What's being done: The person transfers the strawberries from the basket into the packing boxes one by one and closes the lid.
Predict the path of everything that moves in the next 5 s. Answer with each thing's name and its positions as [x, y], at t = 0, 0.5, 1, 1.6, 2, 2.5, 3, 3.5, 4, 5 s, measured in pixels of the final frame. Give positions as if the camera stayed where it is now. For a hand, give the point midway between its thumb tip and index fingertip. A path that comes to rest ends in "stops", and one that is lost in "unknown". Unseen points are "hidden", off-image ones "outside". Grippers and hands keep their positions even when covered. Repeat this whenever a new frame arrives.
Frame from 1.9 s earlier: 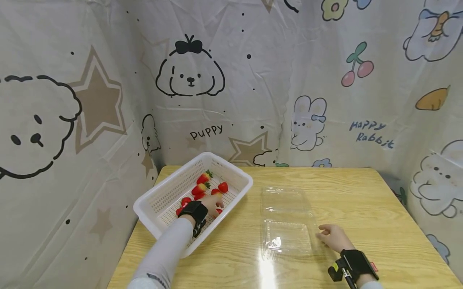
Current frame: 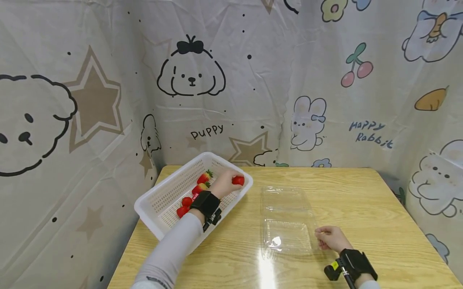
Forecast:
small red strawberry: [238, 181] [266, 197] [278, 223] [280, 235] [279, 236] [273, 233] stops
left hand: [238, 180] [264, 197] [274, 222] [273, 233] [274, 233] [277, 220] [249, 169] [223, 183] [215, 196] [215, 199]

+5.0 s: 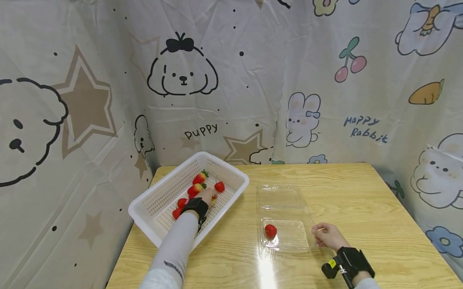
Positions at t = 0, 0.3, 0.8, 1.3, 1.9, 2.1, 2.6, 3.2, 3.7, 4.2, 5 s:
red and yellow strawberry: [214, 197] [213, 198] [216, 180] [238, 167] [278, 198] [283, 216] [283, 237] [283, 239] [283, 235] stops
left hand: [210, 199] [212, 199] [216, 179] [237, 166] [275, 197] [280, 214] [279, 235] [277, 238] [281, 227] [250, 166] [200, 191]

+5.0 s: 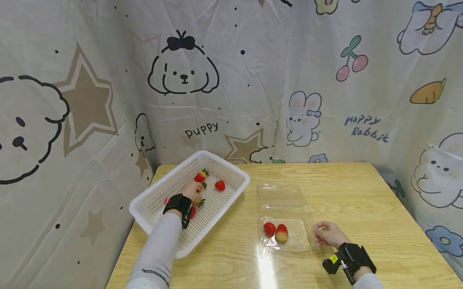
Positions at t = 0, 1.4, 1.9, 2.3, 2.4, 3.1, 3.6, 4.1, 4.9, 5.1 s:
red and yellow leafy strawberry: hidden [204, 189] [237, 168] [267, 181] [272, 188] [277, 224] [280, 228] [280, 228] [278, 225] [278, 225]
left hand: [200, 190] [203, 187] [235, 167] [264, 181] [269, 187] [274, 222] [276, 225] [276, 229] [244, 168] [222, 168]

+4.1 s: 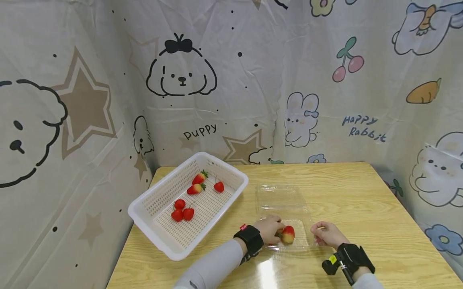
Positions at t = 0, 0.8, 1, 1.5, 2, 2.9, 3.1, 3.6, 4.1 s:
small red strawberry: [179, 205] [179, 205] [179, 205] [179, 205] [182, 202] [187, 185] [199, 171] [245, 169] [277, 218]
left hand: [275, 230] [242, 169] [221, 169] [180, 197] [182, 199] [188, 182] [199, 169] [243, 168] [274, 216]

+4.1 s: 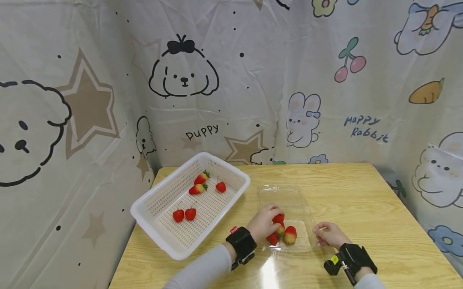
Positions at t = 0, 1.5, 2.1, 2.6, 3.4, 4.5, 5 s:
small red strawberry: [279, 218] [287, 239] stops
small red strawberry: [179, 215] [179, 215] [179, 215] hidden hidden [206, 172] [255, 187]
left hand: [276, 217] [279, 231] [244, 171] [199, 182] [182, 210] [206, 172] [256, 186]

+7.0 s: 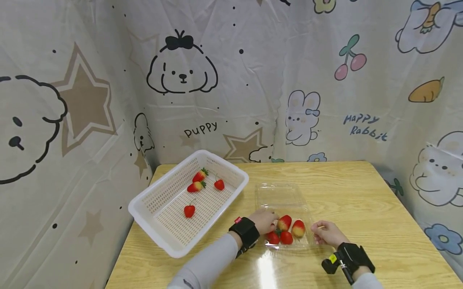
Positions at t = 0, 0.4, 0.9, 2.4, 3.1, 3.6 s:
small red strawberry: [189, 211] [189, 211] hidden [193, 213] [195, 191] [217, 167]
left hand: [270, 221] [262, 187] [223, 163] [190, 211] [193, 188] [216, 166]

